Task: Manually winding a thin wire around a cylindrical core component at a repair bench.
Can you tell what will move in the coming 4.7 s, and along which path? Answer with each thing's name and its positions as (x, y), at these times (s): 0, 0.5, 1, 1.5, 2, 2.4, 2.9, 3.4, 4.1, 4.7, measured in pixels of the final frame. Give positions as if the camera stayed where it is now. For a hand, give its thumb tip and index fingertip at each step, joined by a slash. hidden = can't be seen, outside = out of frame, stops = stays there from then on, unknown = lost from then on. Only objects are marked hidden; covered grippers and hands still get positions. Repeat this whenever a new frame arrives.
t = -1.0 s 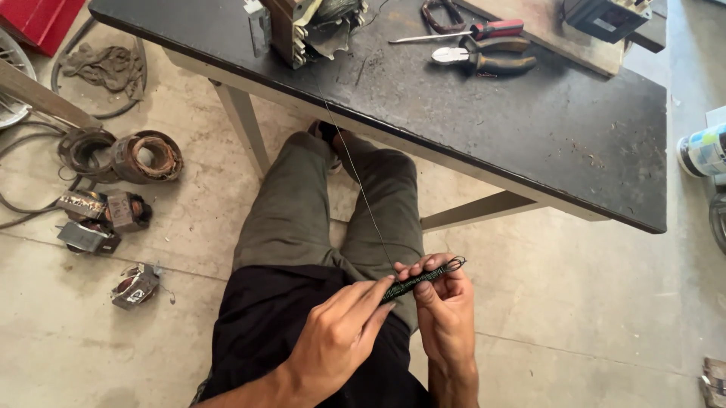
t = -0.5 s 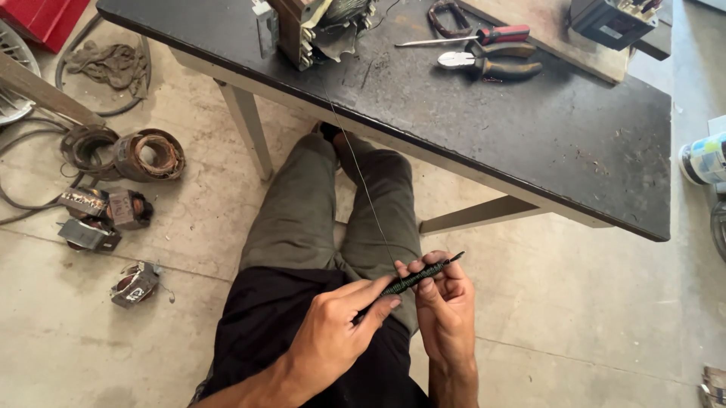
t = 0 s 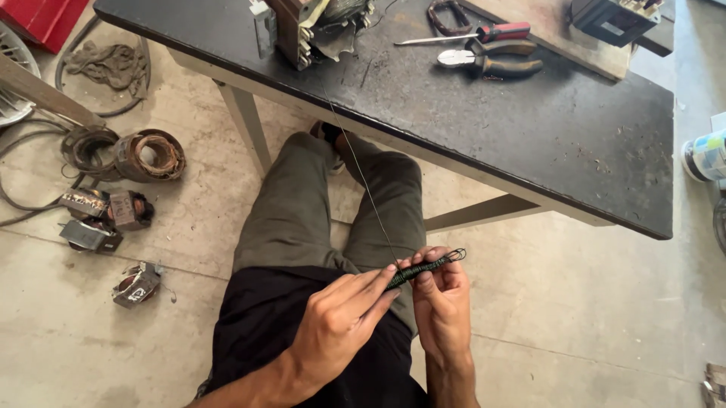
dark green wire-wound core: (413, 272) (414, 267) (409, 255) (397, 253) (393, 248) (391, 246) (393, 239) (396, 228) (400, 213) (380, 208)
left hand: (397, 291)/(395, 267) (398, 281)/(397, 259) (391, 268)/(395, 249) (383, 273)/(382, 249) (381, 271)/(376, 247) (378, 264)/(375, 241) (381, 258)/(376, 233) (383, 245)/(384, 221) (386, 230)/(386, 210) (372, 222)/(372, 205)
right hand: (423, 275)/(428, 262) (425, 268)/(431, 253) (420, 257)/(429, 245) (411, 253)/(415, 237) (408, 249)/(408, 224) (404, 243)/(410, 231) (404, 238)/(408, 218) (405, 231)/(413, 219) (408, 216)/(414, 202) (393, 207)/(393, 191)

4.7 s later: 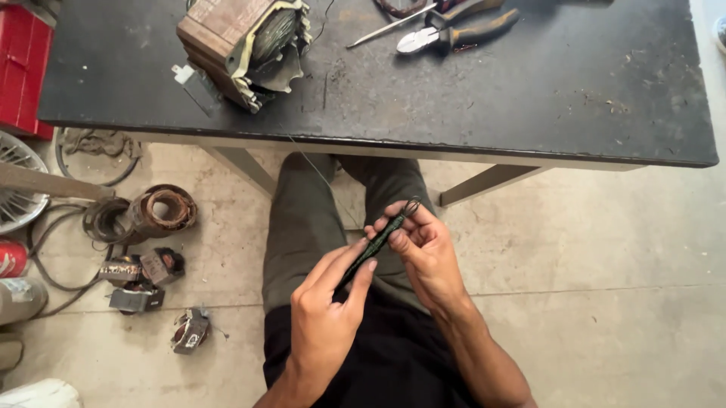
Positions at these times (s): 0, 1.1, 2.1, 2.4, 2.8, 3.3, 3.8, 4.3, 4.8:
dark green wire-wound core: (378, 243) (389, 248) (379, 240) (376, 235) (369, 235) (365, 235) (364, 226) (361, 218) (357, 212)
left hand: (372, 264)/(367, 245) (380, 269)/(376, 247) (371, 259)/(365, 237) (367, 254)/(362, 232) (360, 253)/(356, 230) (358, 252)/(351, 232) (356, 240)/(350, 220) (354, 234)/(345, 211) (350, 227)/(341, 205)
right hand: (391, 236)/(389, 215) (402, 245)/(407, 227) (396, 239)/(396, 218) (392, 237)/(399, 223) (383, 232)/(390, 214) (380, 231)/(387, 215) (379, 224)/(389, 212) (376, 219)/(382, 201) (371, 213)/(384, 197)

